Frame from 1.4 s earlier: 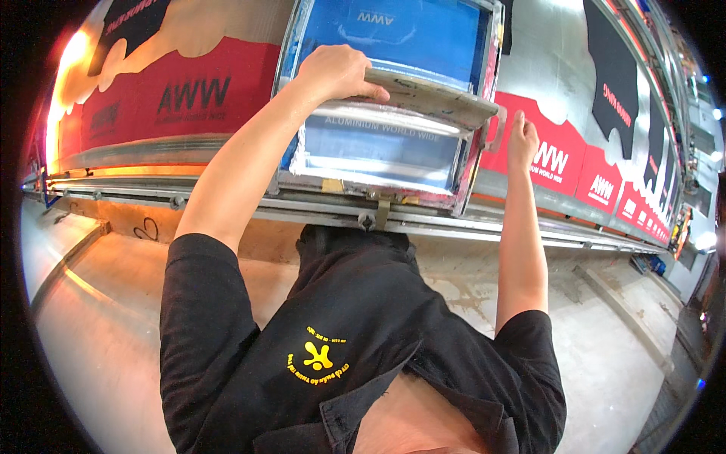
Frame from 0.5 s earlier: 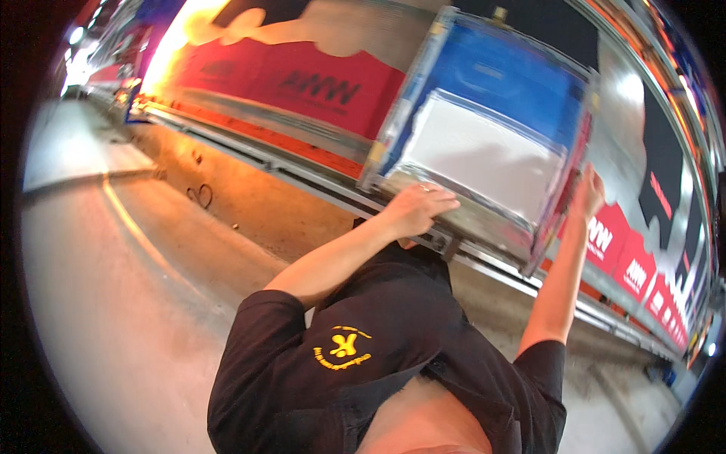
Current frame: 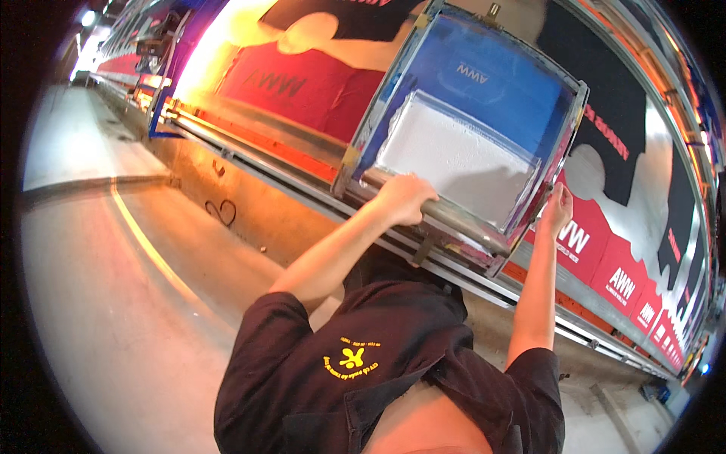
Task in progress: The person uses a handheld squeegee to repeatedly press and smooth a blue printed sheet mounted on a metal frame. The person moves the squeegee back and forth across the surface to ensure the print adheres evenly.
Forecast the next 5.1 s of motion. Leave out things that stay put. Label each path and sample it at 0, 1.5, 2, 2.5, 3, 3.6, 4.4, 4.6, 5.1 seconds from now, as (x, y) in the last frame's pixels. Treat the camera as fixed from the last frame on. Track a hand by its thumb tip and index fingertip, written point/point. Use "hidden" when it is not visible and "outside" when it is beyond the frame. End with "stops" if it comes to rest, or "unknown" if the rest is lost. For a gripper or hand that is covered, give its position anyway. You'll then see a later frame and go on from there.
flat metal squeegee: (437, 211) (474, 191) (460, 191) (447, 209) (489, 145) (501, 147) (457, 230) (491, 168) (478, 195)
blue printing screen in metal frame: (471, 127) (461, 119) (472, 124) (481, 143) (475, 151) (488, 154) stops
left hand: (416, 211)/(434, 198) (210, 122)/(225, 122) (297, 111)/(290, 101) (418, 204)/(437, 195) (470, 142)/(476, 136) (468, 138)/(453, 122) (409, 217)/(415, 200) (460, 158)/(444, 147) (434, 178)/(439, 168)
right hand: (561, 182)/(558, 183) (501, 217)/(511, 207) (505, 212)/(510, 208) (549, 182)/(562, 182) (558, 189)/(560, 189) (527, 168)/(541, 169) (499, 262)/(504, 249) (525, 194)/(535, 194) (516, 218)/(519, 214)

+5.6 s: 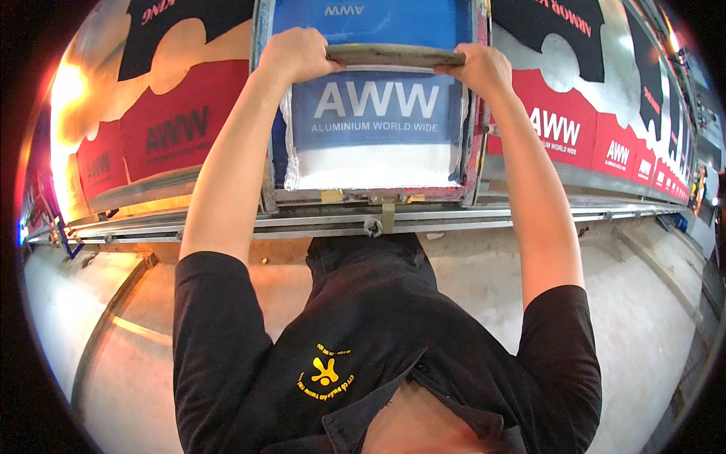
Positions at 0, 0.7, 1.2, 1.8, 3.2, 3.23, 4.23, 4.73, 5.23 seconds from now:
flat metal squeegee: (391, 56) (386, 144) (396, 83) (387, 131) (183, 107) (184, 100) (205, 186) (187, 135) (197, 123)
blue printing screen in metal frame: (374, 75) (374, 75) (374, 75) (381, 73) (204, 106) (202, 107) (185, 106) stops
left hand: (341, 69)/(316, 62) (362, 163)/(320, 146) (371, 97)/(333, 81) (348, 147)/(366, 125) (171, 119)/(171, 112) (171, 115)/(172, 107) (183, 203)/(176, 183) (162, 152)/(158, 146) (166, 142)/(164, 134)
right hand: (437, 67)/(457, 58) (421, 163)/(446, 134) (518, 81)/(519, 87) (518, 63)/(514, 74) (302, 71)/(317, 67) (300, 71)/(315, 67) (249, 184)/(237, 174) (223, 135)/(229, 121) (235, 118)/(241, 106)

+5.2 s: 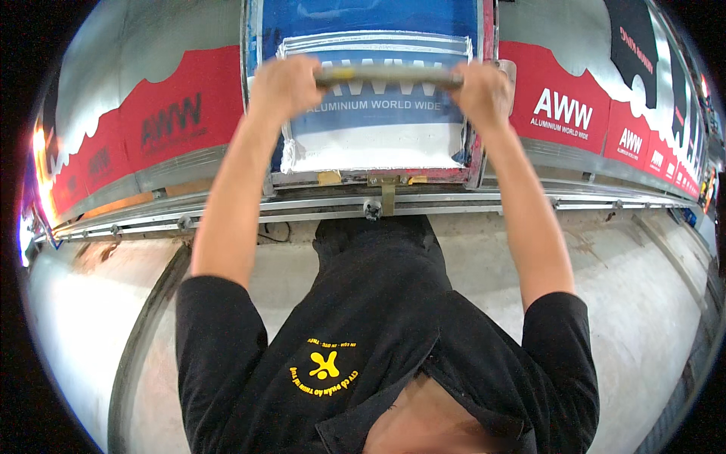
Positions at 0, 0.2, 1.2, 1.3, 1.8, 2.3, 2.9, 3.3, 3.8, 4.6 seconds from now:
flat metal squeegee: (386, 75) (380, 141) (385, 127) (385, 123) (392, 51) (385, 71) (361, 148) (361, 150) (342, 31) (344, 127)
blue printing screen in metal frame: (374, 54) (374, 54) (374, 54) (374, 54) (374, 54) (372, 47) (346, 36) (346, 39) (333, 44) (329, 48)
left hand: (321, 89)/(312, 79) (325, 142)/(316, 127) (351, 147)/(317, 123) (356, 145)/(316, 121) (352, 71)/(320, 52) (337, 90)/(351, 69) (315, 167)/(323, 138) (321, 170)/(329, 147) (310, 49)/(309, 33) (303, 146)/(283, 127)
right hand: (440, 84)/(454, 74) (435, 134)/(446, 125) (425, 139)/(450, 124) (419, 142)/(450, 118) (519, 58)/(518, 68) (521, 41)/(515, 50) (512, 26)/(511, 26) (482, 38)/(479, 35) (462, 43)/(467, 42) (412, 123)/(403, 107)

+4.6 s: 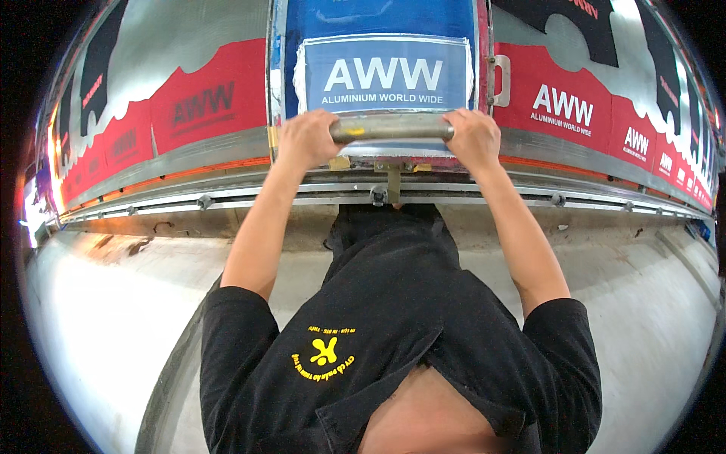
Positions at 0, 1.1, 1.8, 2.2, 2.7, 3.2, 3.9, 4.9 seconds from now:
flat metal squeegee: (391, 128) (397, 106) (396, 72) (391, 118) (393, 81) (391, 45) (381, 144) (383, 30)
left hand: (351, 140)/(336, 121) (340, 112)/(335, 100) (345, 79)/(336, 69) (357, 132)/(329, 118) (370, 89)/(334, 75) (363, 58)/(368, 46) (343, 158)/(353, 127) (349, 41)/(345, 33)
right hand: (455, 133)/(448, 116) (451, 107)/(458, 101) (445, 78)/(459, 70) (430, 134)/(454, 120) (506, 61)/(508, 70) (509, 58)/(507, 63) (522, 43)/(520, 42) (494, 51)/(495, 53)

